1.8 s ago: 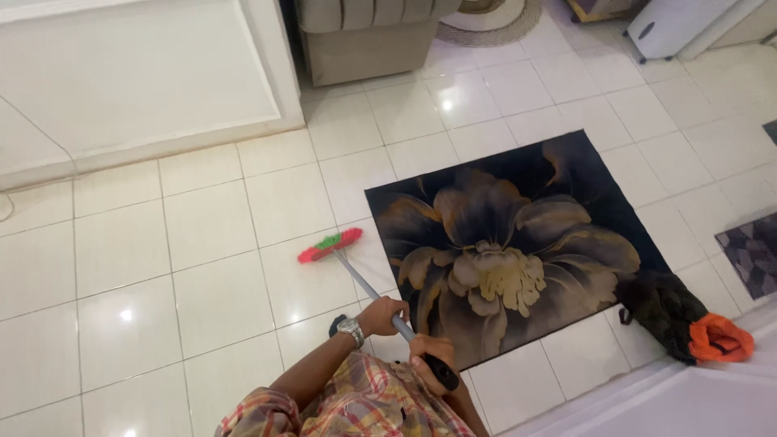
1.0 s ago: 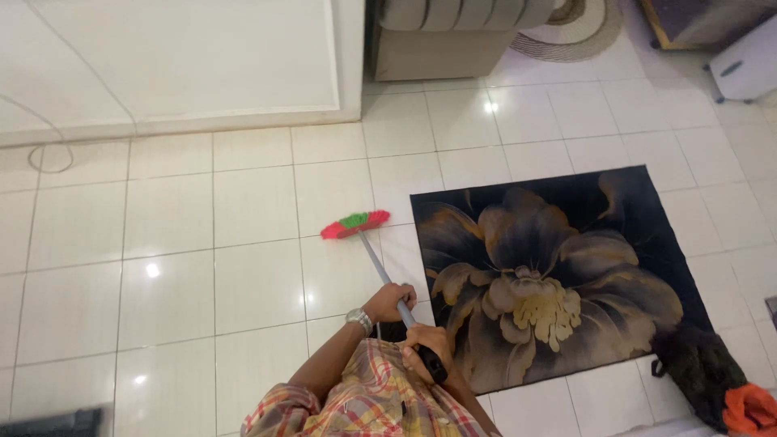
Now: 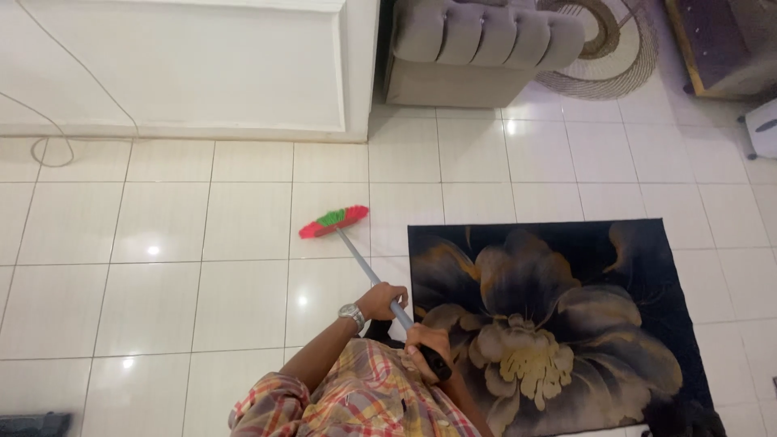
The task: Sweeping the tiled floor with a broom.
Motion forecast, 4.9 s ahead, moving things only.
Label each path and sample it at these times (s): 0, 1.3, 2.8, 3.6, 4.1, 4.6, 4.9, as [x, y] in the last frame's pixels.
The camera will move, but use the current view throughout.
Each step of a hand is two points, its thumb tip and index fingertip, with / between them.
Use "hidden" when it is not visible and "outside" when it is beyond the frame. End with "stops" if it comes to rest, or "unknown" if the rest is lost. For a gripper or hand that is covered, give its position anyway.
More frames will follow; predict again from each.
red and green broom with gray handle: [363, 265] [326, 175] [255, 57] [107, 96] [41, 105] outside outside
left hand: [400, 308]/[401, 303] [377, 212]/[377, 207] [324, 96]/[323, 87] [188, 110]/[188, 108] [128, 112]/[130, 114] [52, 77]/[53, 76] [15, 71]/[17, 70]
right hand: [409, 344]/[410, 348] [376, 205]/[380, 211] outside/[310, 19] [148, 62]/[162, 68] [89, 85]/[103, 83] outside/[5, 29] outside

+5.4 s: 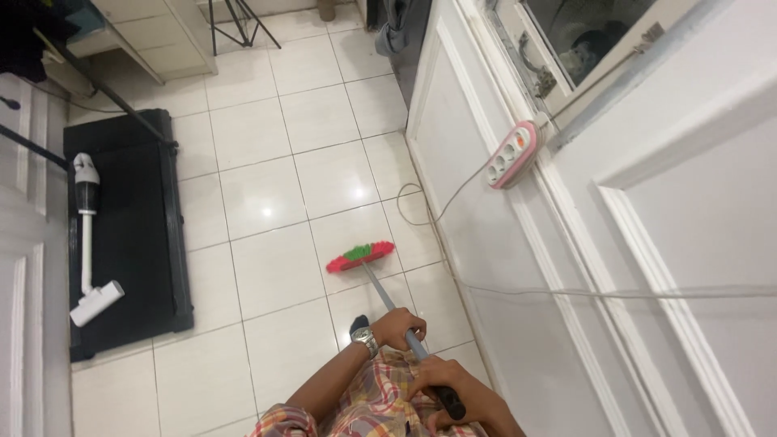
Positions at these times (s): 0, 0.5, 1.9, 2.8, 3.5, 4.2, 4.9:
red and green broom with gray handle: [381, 291] [347, 228] [343, 79] [306, 17] outside outside outside
left hand: [412, 342]/[417, 338] [383, 272]/[381, 272] [373, 136]/[375, 133] [343, 66]/[343, 66] [349, 26]/[350, 23] outside outside
right hand: [427, 434]/[409, 400] [357, 305]/[365, 310] [362, 95]/[369, 104] [323, 20]/[330, 25] outside outside outside

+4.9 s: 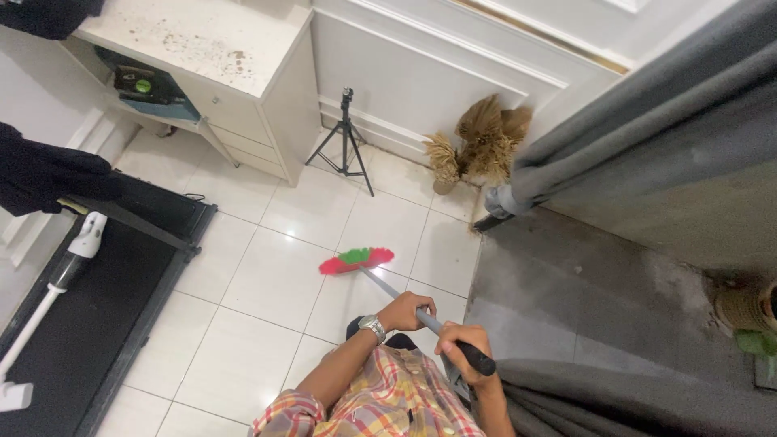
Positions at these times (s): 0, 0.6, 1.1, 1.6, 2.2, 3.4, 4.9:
red and green broom with gray handle: [385, 286] [398, 245] [417, 193] [405, 172] [330, 173] [243, 175] [186, 262]
left hand: [428, 324]/[431, 316] [437, 277]/[436, 271] [453, 217]/[448, 222] [442, 198]/[441, 196] [378, 185]/[377, 181] [284, 159]/[281, 158] [217, 226]/[217, 229]
right hand: [442, 344]/[442, 351] [471, 266]/[470, 274] [517, 204]/[512, 210] [504, 153]/[497, 163] [407, 151]/[406, 159] [283, 90]/[287, 100] [205, 181]/[214, 181]

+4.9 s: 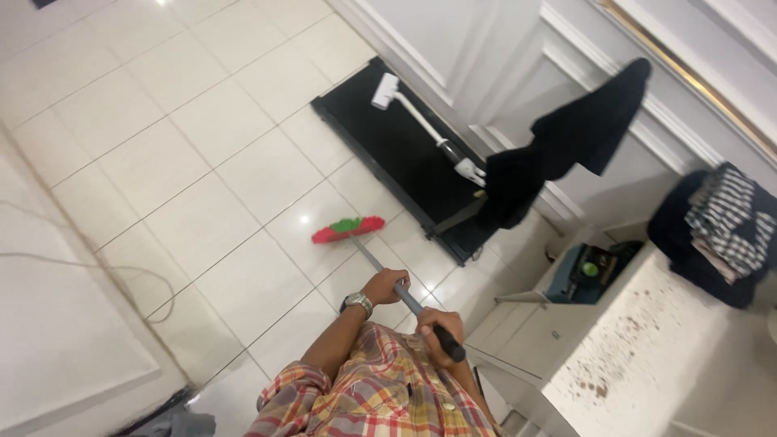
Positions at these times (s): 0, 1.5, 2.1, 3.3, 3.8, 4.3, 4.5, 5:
red and green broom with gray handle: [374, 261] [281, 122] [232, 83] outside outside outside outside outside
left hand: [407, 287]/[405, 286] [323, 151]/[317, 151] [280, 119]/[265, 128] [230, 41]/[216, 47] [275, 8]/[260, 10] outside outside outside
right hand: [422, 325]/[422, 330] [312, 162]/[313, 166] [239, 122]/[243, 119] [180, 23]/[186, 20] outside outside outside outside

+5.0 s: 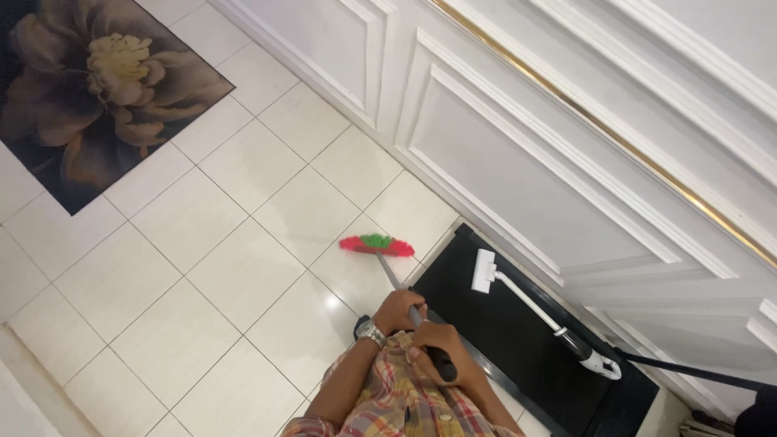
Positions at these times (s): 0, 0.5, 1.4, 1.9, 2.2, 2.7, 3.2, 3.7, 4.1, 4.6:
red and green broom with gray handle: [393, 278] [384, 236] [401, 148] [382, 116] [360, 99] [334, 74] [324, 48] [322, 1] outside outside
left hand: [426, 312]/[414, 311] [407, 272]/[394, 278] [430, 185]/[420, 188] [422, 164]/[409, 165] [400, 140]/[387, 143] [381, 113]/[368, 119] [374, 87]/[361, 95] [366, 46]/[366, 45] [358, 18]/[353, 27] [331, 19]/[325, 28]
right hand: [413, 351]/[420, 352] [386, 319]/[397, 318] [439, 190]/[441, 191] [429, 141]/[437, 154] [402, 114]/[411, 129] [369, 70]/[378, 87] [361, 30]/[368, 47] outside outside outside

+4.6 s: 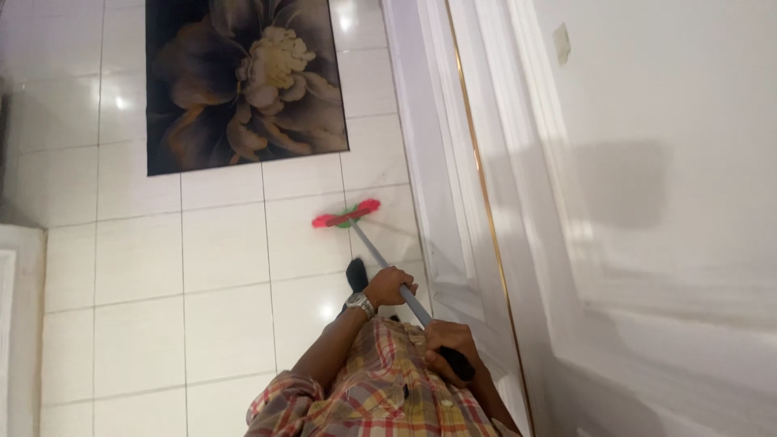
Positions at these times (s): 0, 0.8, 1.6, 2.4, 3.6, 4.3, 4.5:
red and green broom with gray handle: [376, 254] [297, 190] [272, 111] [249, 97] [141, 121] [93, 112] [76, 102]
left hand: [415, 288]/[401, 293] [353, 224]/[340, 230] [332, 139]/[322, 148] [310, 116]/[303, 127] [216, 120]/[213, 133] [173, 111]/[172, 122] [160, 103]/[159, 114]
right hand: [423, 351]/[432, 357] [324, 249]/[339, 254] [315, 114]/[329, 119] [301, 70]/[313, 78] [182, 91]/[189, 86] [119, 67]/[134, 68] [99, 50]/[111, 53]

